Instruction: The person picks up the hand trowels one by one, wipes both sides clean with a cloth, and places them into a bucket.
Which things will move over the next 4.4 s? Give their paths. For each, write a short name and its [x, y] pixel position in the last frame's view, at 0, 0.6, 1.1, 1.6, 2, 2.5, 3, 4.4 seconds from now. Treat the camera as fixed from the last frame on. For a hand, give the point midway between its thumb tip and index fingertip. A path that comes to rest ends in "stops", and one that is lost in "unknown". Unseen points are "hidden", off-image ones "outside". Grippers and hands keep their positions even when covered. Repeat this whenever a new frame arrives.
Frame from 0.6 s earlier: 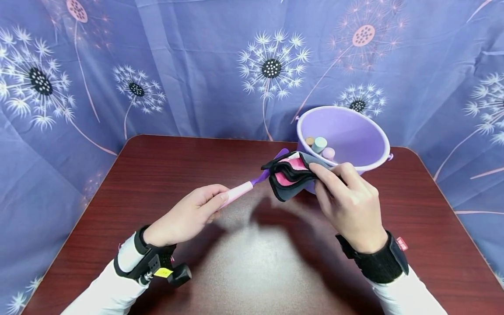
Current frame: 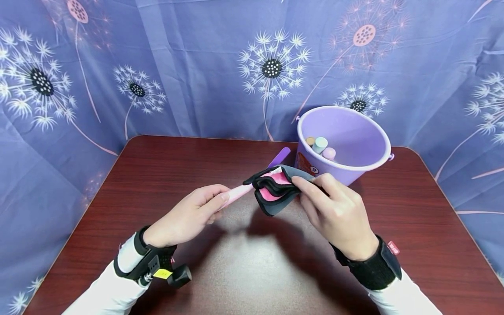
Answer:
purple hand trowel with pink handle: [248, 186] [251, 188] [243, 186] [236, 168] [243, 144] [268, 119] [302, 108] [319, 132]
folded dark gray and pink cloth: [278, 189] [282, 188] [292, 175] [291, 184] [292, 195] [291, 202] [288, 208] [282, 219]
left hand: [234, 201] [229, 204] [221, 202] [217, 184] [224, 157] [249, 129] [288, 108] [315, 119]
right hand: [302, 184] [306, 180] [320, 170] [317, 183] [317, 194] [314, 202] [311, 208] [304, 219]

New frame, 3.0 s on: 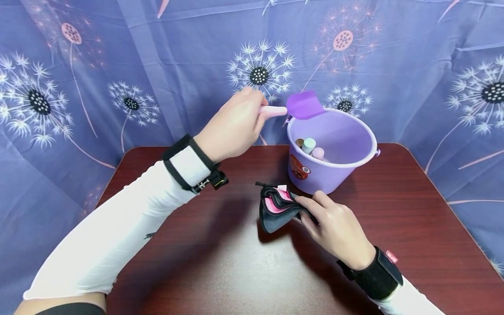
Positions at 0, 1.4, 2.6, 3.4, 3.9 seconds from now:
purple hand trowel with pink handle: [285, 111] [306, 133] [306, 137] [300, 138] [299, 138]
folded dark gray and pink cloth: [280, 207] [275, 218] [276, 220] [275, 218] [272, 205]
left hand: [272, 112] [302, 121] [307, 137] [301, 129] [283, 127]
right hand: [302, 206] [296, 217] [297, 219] [295, 216] [292, 203]

